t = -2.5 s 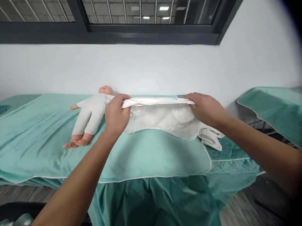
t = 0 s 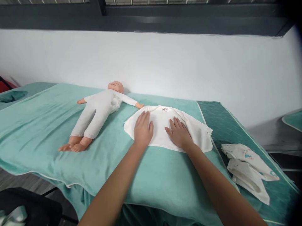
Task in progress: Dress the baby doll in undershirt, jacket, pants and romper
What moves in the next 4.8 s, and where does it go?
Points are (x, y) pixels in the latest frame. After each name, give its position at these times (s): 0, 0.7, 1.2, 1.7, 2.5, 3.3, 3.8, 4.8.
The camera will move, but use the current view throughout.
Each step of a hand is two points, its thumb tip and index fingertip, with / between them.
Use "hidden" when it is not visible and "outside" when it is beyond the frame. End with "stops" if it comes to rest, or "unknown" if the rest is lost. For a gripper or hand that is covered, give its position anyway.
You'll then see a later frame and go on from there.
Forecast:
white printed baby jacket: (163, 129) (174, 127) (176, 129) (175, 127) (168, 130) (168, 129) (169, 129) (166, 126)
left hand: (150, 121)/(148, 113) (158, 138)/(160, 136) (129, 120)/(134, 114) (131, 117)/(134, 111) (150, 137)/(149, 140) (144, 133)/(144, 135) (143, 132)/(143, 133) (170, 133)/(167, 128)
right hand: (167, 129)/(170, 120) (154, 112)/(155, 111) (156, 121)/(156, 114) (160, 117)/(160, 113) (162, 113)/(163, 109) (161, 128)/(159, 121) (194, 126)/(195, 125) (223, 120)/(225, 116)

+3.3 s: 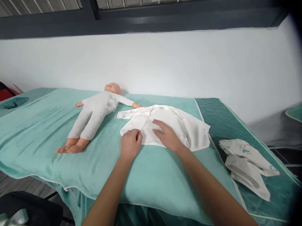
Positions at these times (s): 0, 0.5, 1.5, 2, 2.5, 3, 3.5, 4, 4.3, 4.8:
white printed baby jacket: (163, 127) (164, 127) (162, 125) (159, 125) (163, 125) (160, 126) (159, 127) (141, 127) stops
baby doll with white cloth body: (98, 108) (98, 108) (98, 108) (98, 108) (98, 108) (98, 108) (98, 108) (98, 108) (99, 108) (150, 110)
left hand: (139, 133)/(140, 135) (139, 132)/(139, 133) (165, 131)/(163, 127) (185, 138)/(182, 131) (206, 149)/(206, 143) (195, 147)/(193, 148) (162, 144)/(160, 147) (76, 118)/(76, 114) (88, 111)/(97, 116) (141, 114)/(143, 111)
right hand: (156, 127)/(154, 120) (190, 123)/(191, 122) (219, 115)/(222, 111) (177, 115)/(177, 115) (194, 111)/(194, 108) (171, 122)/(171, 114) (171, 126)/(172, 118) (121, 98)/(127, 93) unknown

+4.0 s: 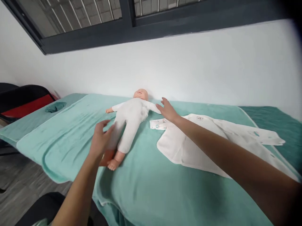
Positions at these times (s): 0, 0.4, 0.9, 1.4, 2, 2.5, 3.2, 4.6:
white printed baby jacket: (203, 144) (203, 144) (203, 144) (203, 144) (189, 145) (189, 142) (192, 144) (262, 160)
baby doll with white cloth body: (131, 116) (132, 113) (197, 119) (215, 129) (215, 136) (219, 137) (221, 136) (208, 133)
left hand: (115, 125)/(113, 120) (123, 116)/(130, 122) (198, 127)/(191, 121) (204, 130)/(202, 132) (182, 126)/(183, 122) (172, 118)/(173, 118) (183, 118)/(181, 121) (208, 105)/(208, 109)

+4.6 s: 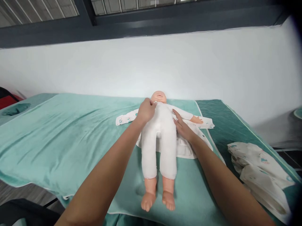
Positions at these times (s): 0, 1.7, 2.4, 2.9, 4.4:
white printed baby jacket: (182, 141) (184, 137) (190, 131) (195, 127) (170, 119)
baby doll with white cloth body: (159, 126) (159, 123) (158, 124) (158, 125) (158, 135)
left hand: (155, 103)/(154, 106) (183, 113)/(187, 108) (183, 113)/(183, 113) (184, 116)/(183, 111) (165, 107)/(166, 103)
right hand: (173, 118)/(173, 109) (199, 118)/(195, 121) (214, 110)/(204, 118) (217, 107)/(208, 106) (171, 135)/(165, 134)

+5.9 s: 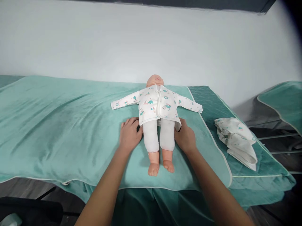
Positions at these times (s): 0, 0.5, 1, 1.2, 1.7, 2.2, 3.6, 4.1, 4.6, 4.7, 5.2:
white printed baby jacket: (158, 105) (158, 107) (158, 104) (159, 104) (159, 104) (160, 104) (181, 111) (181, 114) stops
left hand: (142, 125)/(143, 124) (136, 129)/(139, 129) (141, 126)/(140, 118) (142, 122)/(145, 117) (141, 125)/(142, 125) (140, 124)/(144, 117) (124, 115)/(127, 126) (123, 117)/(124, 129) (123, 116)/(124, 128) (124, 116)/(124, 128) (138, 128)/(136, 139)
right hand: (174, 126)/(176, 120) (180, 126)/(182, 121) (177, 124)/(174, 113) (176, 122)/(171, 111) (178, 123)/(174, 114) (177, 122)/(175, 119) (196, 116)/(192, 123) (200, 123)/(195, 128) (197, 136)/(196, 133) (203, 140)/(205, 132) (218, 146)/(221, 133)

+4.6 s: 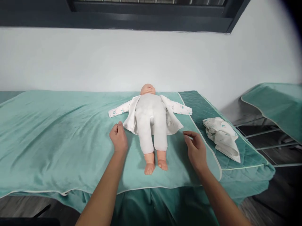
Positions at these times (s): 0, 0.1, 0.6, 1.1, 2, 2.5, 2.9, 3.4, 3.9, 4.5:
white printed baby pants: (222, 136) (222, 136) (222, 136) (222, 136) (222, 136) (222, 136) (218, 129) (216, 136) (169, 132) (135, 211)
left hand: (121, 123)/(122, 134) (121, 122)/(122, 133) (134, 132)/(133, 142) (149, 140)/(140, 128) (146, 135)/(141, 124) (152, 153)/(151, 141) (153, 155)/(159, 144) (174, 155)/(171, 137) (122, 136)/(120, 126) (106, 119)/(99, 99)
right hand: (187, 136)/(186, 133) (193, 139)/(194, 131) (206, 143)/(207, 132) (159, 137)/(163, 125) (160, 132)/(161, 122) (192, 136)/(192, 125) (219, 142)/(223, 131) (213, 120)/(207, 116) (196, 120)/(181, 117) (138, 140)/(148, 117)

